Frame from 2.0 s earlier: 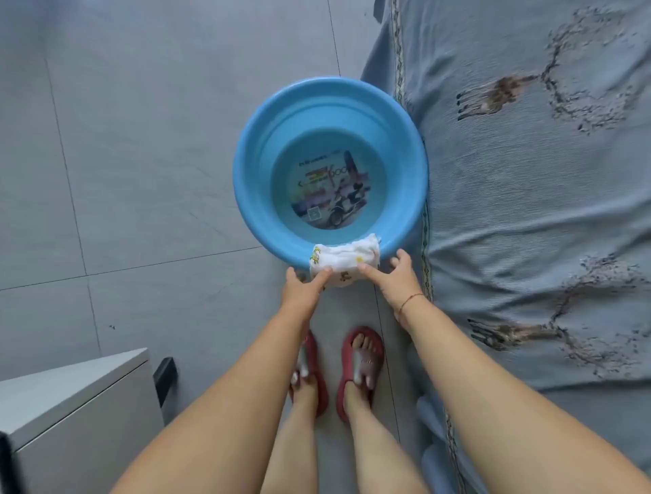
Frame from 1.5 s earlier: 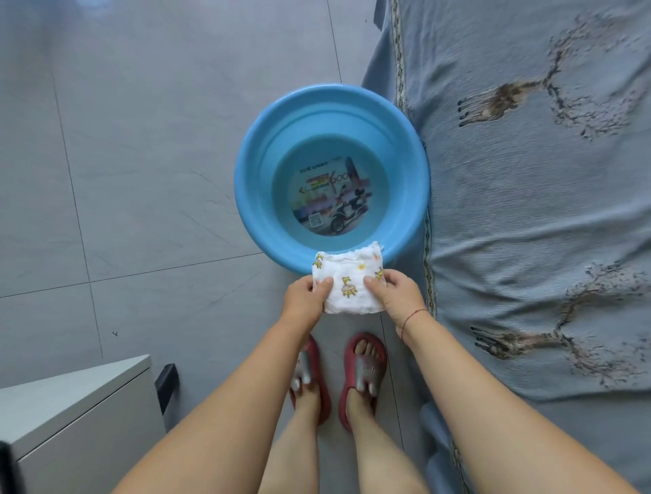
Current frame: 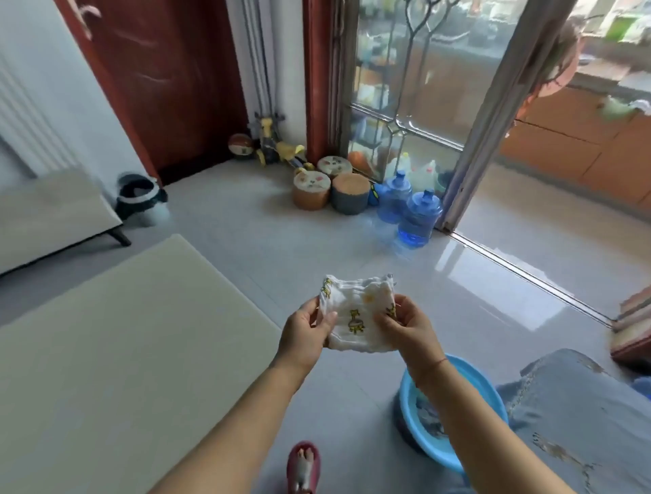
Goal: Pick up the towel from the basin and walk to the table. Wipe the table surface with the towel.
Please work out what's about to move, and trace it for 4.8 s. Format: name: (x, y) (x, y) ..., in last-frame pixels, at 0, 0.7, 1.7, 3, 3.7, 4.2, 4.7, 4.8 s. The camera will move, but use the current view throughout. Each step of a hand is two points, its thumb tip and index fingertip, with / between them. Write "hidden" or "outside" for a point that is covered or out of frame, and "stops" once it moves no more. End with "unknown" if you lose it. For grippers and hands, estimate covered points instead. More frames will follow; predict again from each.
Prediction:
white patterned towel: (358, 314) outside hidden outside outside outside outside outside
left hand: (335, 314)/(342, 300) outside unknown
right hand: (376, 316)/(376, 302) outside unknown

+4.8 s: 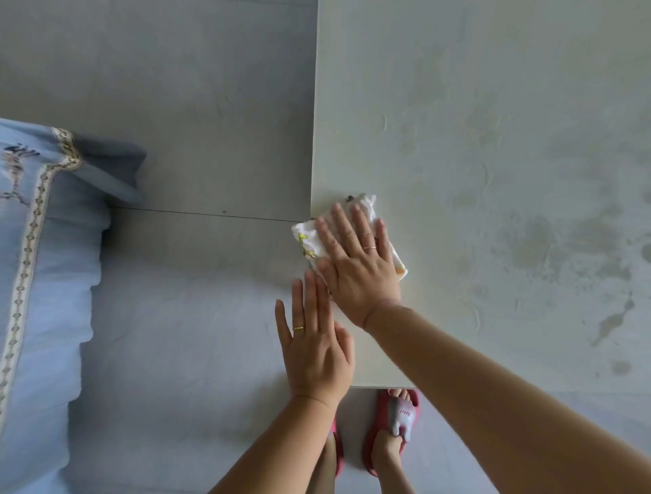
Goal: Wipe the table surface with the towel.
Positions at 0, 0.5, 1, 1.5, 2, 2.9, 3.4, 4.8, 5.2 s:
white patterned towel: (351, 247) (358, 220) (380, 182) (423, 114) (378, 92) (344, 76) (372, 35) outside outside
left hand: (331, 325)/(317, 282) (343, 318)/(318, 282) (341, 322)/(317, 284) (360, 170)/(325, 142) (356, 182)/(324, 152) (355, 185)/(324, 154) (368, 87)/(343, 55) (366, 102)/(346, 67) (367, 97)/(347, 64)
right hand: (321, 257)/(326, 217) (329, 236)/(330, 194) (353, 195)/(355, 155) (395, 113)/(409, 81) (345, 100)/(354, 66) (317, 90)/(317, 55) (352, 50)/(343, 13) outside outside

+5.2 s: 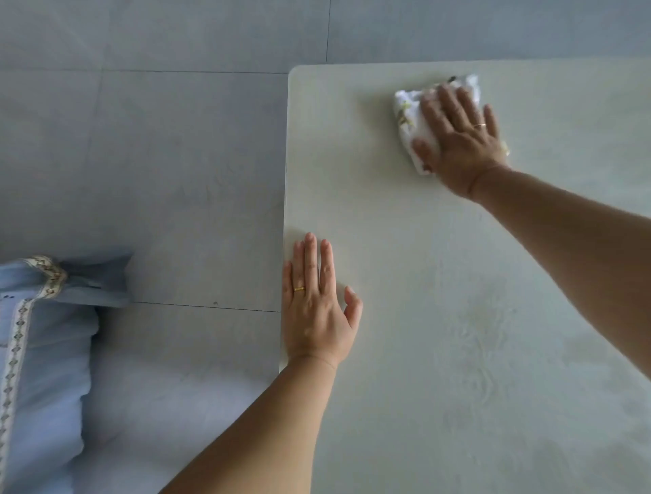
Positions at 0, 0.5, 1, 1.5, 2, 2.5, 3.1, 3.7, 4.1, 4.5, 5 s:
white patterned towel: (451, 124) (492, 174) (472, 233) (439, 276) (448, 317) (511, 313) (506, 385) (543, 434) (549, 473) outside outside
left hand: (343, 287)/(320, 243) (341, 287)/(318, 243) (341, 288)/(319, 243) (358, 304)/(335, 259) (387, 373)/(369, 322) (386, 372)/(369, 321) (379, 374)/(369, 322) (382, 372)/(371, 323) (392, 461)/(374, 407) (390, 488)/(378, 432) (393, 489)/(378, 431)
right hand: (416, 139)/(427, 97) (456, 180)/(479, 141) (434, 237)/(462, 198) (397, 280)/(404, 236) (412, 322)/(431, 277) (482, 296)/(496, 269) (469, 391)/(463, 343) (507, 410)/(538, 373) (509, 454)/(537, 411) outside/(512, 467) outside

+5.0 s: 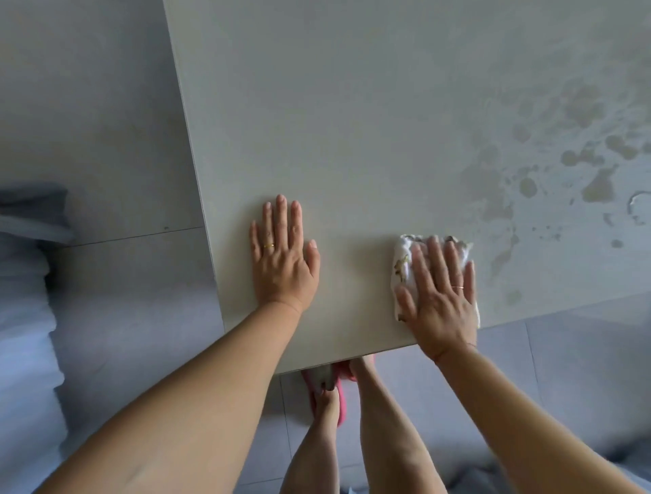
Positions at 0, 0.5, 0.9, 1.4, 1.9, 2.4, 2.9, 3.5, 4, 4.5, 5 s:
white patterned towel: (434, 281) (470, 290) (468, 294) (520, 244) (520, 185) (473, 171) (411, 166) (454, 88) (461, 31) (445, 10) outside
left hand: (307, 241)/(291, 206) (306, 240)/(289, 205) (343, 230)/(321, 189) (393, 222)/(370, 188) (392, 223)/(370, 189) (392, 226)/(368, 192) (391, 228)/(366, 194) (383, 103)/(354, 75) (375, 103)/(348, 74) stops
right hand: (399, 284)/(416, 244) (437, 293)/(450, 253) (439, 310)/(436, 268) (485, 259)/(487, 218) (492, 182)/(505, 147) (439, 170)/(455, 135) (385, 173)/(388, 136) (432, 105)/(417, 75) (434, 37)/(433, 6) (417, 3)/outside outside

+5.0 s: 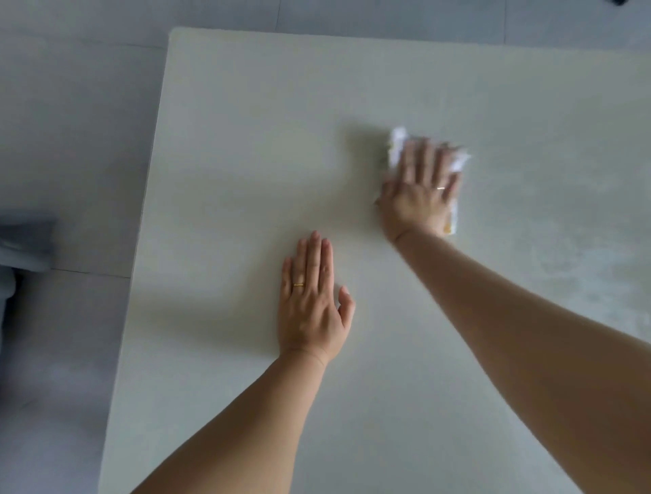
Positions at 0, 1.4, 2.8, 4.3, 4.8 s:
white patterned towel: (421, 180) (370, 89) (444, 142) (579, 297) (551, 362)
left hand: (338, 288)/(319, 245) (344, 179)/(316, 145) (340, 177)/(314, 141) (432, 276)/(416, 233) (433, 376)/(417, 327)
right hand: (391, 174)/(409, 141) (341, 98)/(339, 63) (417, 150)/(421, 113) (547, 291)/(574, 260) (511, 357)/(538, 320)

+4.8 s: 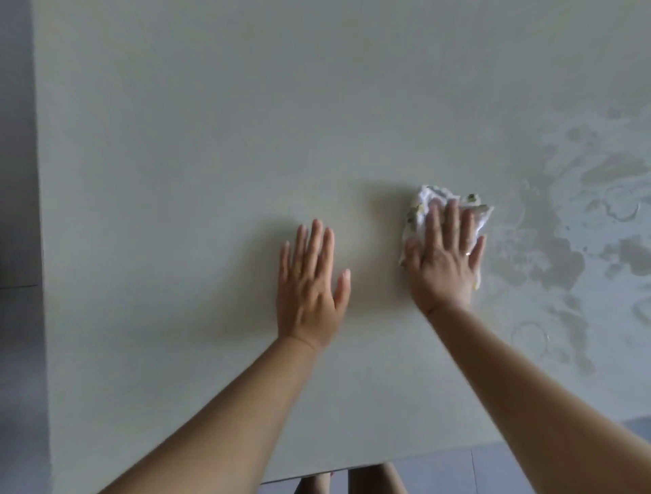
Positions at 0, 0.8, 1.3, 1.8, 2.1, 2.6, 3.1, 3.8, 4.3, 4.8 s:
white patterned towel: (446, 236) (479, 279) (456, 334) (453, 404) (567, 393) (575, 383) (570, 327) (475, 328) (500, 251) (522, 179)
left hand: (344, 270)/(326, 232) (347, 292)/(330, 250) (346, 291)/(331, 249) (383, 353)/(360, 312) (384, 357)/(359, 317) (383, 358)/(358, 317) (382, 359)/(357, 317) (380, 358)/(355, 319) (427, 213)/(406, 180) (422, 195)/(399, 164)
right hand: (412, 240)/(432, 205) (449, 267)/(470, 236) (421, 328)/(437, 289) (419, 402)/(428, 360) (532, 389)/(538, 348) (539, 384)/(547, 341) (540, 319)/(556, 285) (447, 351)/(434, 311) (479, 271)/(461, 238) (493, 197)/(480, 164)

